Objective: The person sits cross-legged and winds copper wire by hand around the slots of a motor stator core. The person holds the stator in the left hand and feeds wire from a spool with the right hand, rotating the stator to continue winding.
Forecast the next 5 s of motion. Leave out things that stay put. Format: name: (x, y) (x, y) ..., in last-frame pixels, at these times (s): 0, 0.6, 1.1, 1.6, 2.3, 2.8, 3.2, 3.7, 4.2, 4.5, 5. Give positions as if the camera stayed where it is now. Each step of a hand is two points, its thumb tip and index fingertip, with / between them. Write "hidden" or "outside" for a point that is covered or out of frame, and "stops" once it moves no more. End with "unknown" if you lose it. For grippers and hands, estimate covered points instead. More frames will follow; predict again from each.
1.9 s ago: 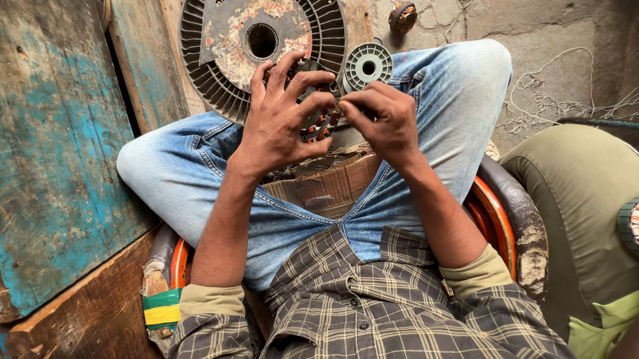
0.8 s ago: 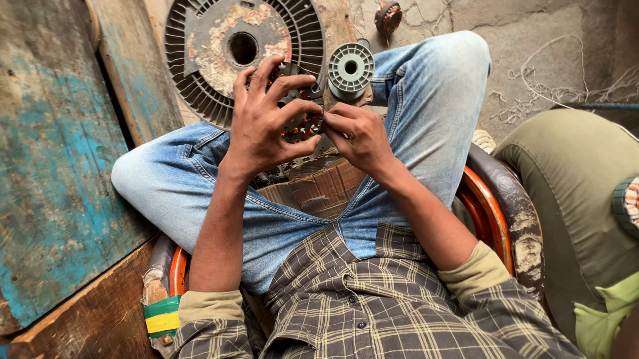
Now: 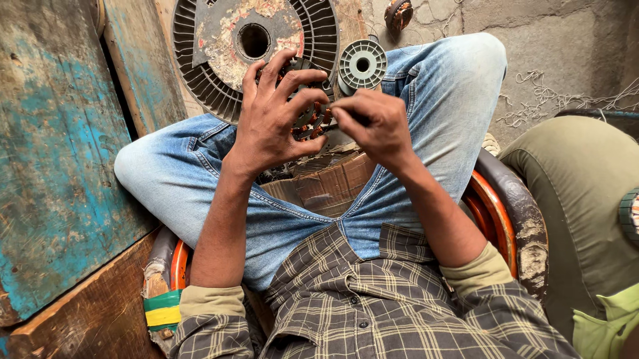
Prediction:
thin copper wire strand: (329, 107) (339, 103) (332, 108) (328, 122) (333, 106) (337, 102) (332, 111) (326, 135) (332, 105) (335, 104) (334, 117)
right hand: (335, 110)/(334, 108) (343, 107)/(342, 102) (334, 114)/(331, 108) (331, 123)/(329, 126) (338, 108)/(338, 108) (342, 101)/(344, 100) (332, 118)/(335, 114) (331, 142)/(327, 132) (337, 108)/(339, 103) (339, 103)/(341, 97) (339, 117)/(338, 115)

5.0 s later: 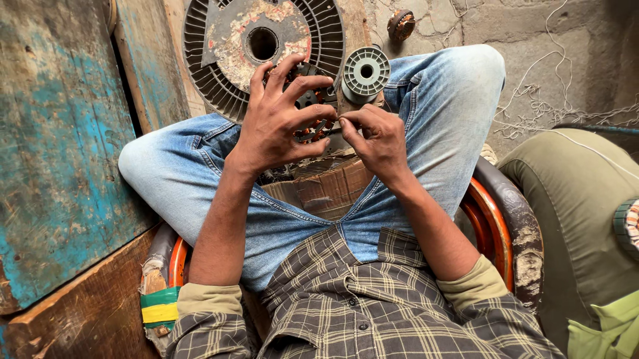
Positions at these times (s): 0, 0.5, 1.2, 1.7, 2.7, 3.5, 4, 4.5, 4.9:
thin copper wire strand: (338, 120) (333, 126) (336, 104) (331, 133) (337, 111) (339, 116) (332, 136) (331, 121) (336, 106)
right hand: (343, 120)/(342, 118) (334, 131)/(331, 126) (339, 116)/(339, 112) (336, 146)/(333, 136) (340, 110)/(343, 103) (342, 120)/(341, 114) (333, 143)/(328, 135) (336, 122)/(335, 117) (340, 108)/(340, 102)

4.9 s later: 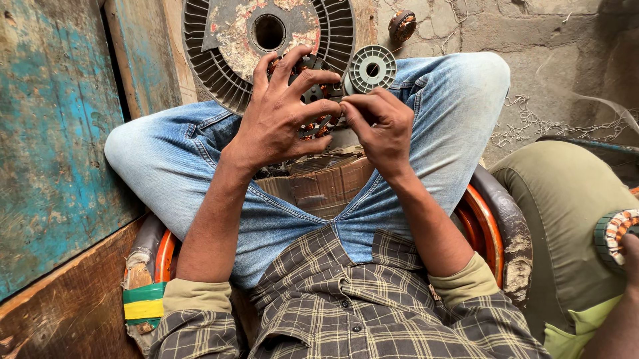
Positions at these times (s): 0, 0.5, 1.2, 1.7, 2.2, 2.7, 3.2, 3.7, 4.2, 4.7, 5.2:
thin copper wire strand: (340, 103) (341, 102) (342, 110) (332, 132) (332, 128) (342, 101) (341, 109) (333, 132) (331, 108) (343, 95) (339, 120)
left hand: (330, 139)/(340, 111) (331, 138)/(327, 123) (330, 136)/(334, 113) (330, 136)/(329, 110) (331, 141)/(331, 112) (329, 140)/(337, 113) (328, 137)/(332, 114) (328, 140)/(329, 114) (327, 148)/(332, 102) (329, 138)/(330, 114) (330, 138)/(329, 113)
right hand: (345, 105)/(345, 99) (345, 105)/(346, 100) (345, 116)/(345, 109) (333, 143)/(328, 131) (338, 130)/(336, 128) (347, 101)/(351, 97) (344, 117)/(341, 113) (333, 140)/(330, 136) (333, 109)/(336, 108) (346, 97)/(352, 95) (339, 124)/(341, 122)

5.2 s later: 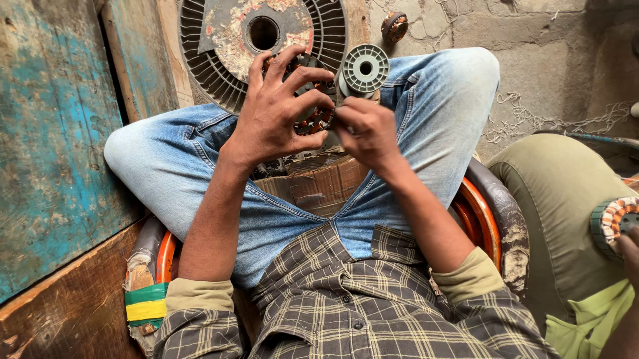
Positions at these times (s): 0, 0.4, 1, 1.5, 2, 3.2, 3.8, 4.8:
thin copper wire strand: (333, 116) (328, 128) (337, 101) (336, 105) (327, 135) (324, 136) (334, 133) (334, 104)
left hand: (325, 133)/(323, 108) (326, 136)/(322, 106) (326, 138)/(334, 108) (324, 133)/(325, 107) (326, 136)/(323, 106) (323, 134)/(325, 110) (330, 121)/(330, 103) (327, 120)/(328, 104)
right hand: (334, 119)/(336, 117) (333, 134)/(332, 127) (342, 101)/(344, 98) (334, 110)/(329, 109) (328, 144)/(325, 137) (327, 149)/(326, 140) (336, 140)/(337, 133) (337, 104)/(344, 101)

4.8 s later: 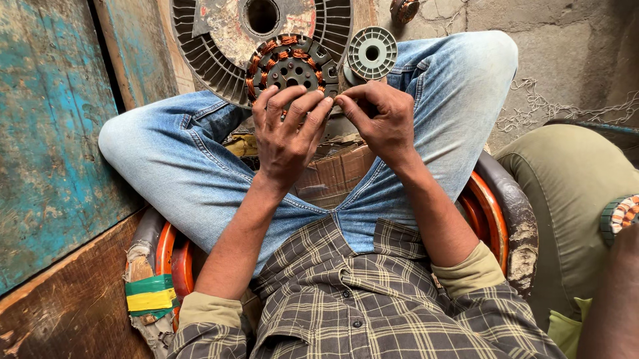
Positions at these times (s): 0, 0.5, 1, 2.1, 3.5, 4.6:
thin copper wire strand: (335, 99) (336, 108) (335, 84) hidden (334, 106) (323, 105)
left hand: (329, 115)/(330, 99) (328, 119)/(330, 107) (336, 118)/(324, 113) (330, 114)/(322, 114) (324, 103)/(316, 61) (326, 91)/(313, 63)
right hand: (339, 99)/(346, 95) (338, 111)/(344, 107) (336, 85)/(348, 80) (596, 91)/(592, 87) (338, 115)/(340, 106) (325, 111)/(327, 104)

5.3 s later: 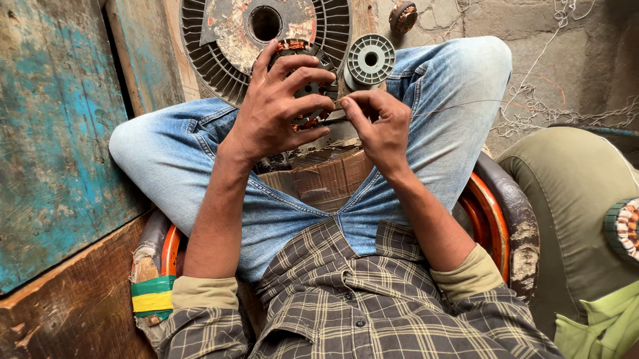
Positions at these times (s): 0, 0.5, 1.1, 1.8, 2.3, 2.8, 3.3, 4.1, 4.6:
thin copper wire strand: (340, 101) (335, 102) (322, 124) (328, 105) (342, 102) (335, 105) (328, 127) (343, 95) (337, 104)
left hand: (327, 131)/(328, 109) (330, 127)/(325, 103) (334, 112)/(323, 104) (327, 133)/(326, 103) (324, 130)/(330, 110) (325, 126)/(327, 109) (327, 130)/(326, 103) (324, 127)/(329, 109) (323, 124)/(329, 104)
right hand: (346, 102)/(346, 100) (334, 108)/(331, 101) (322, 137)/(321, 128) (333, 105)/(339, 102) (346, 105)/(346, 101) (334, 116)/(334, 107) (325, 139)/(325, 133) (348, 95)/(353, 95) (339, 116)/(336, 105)

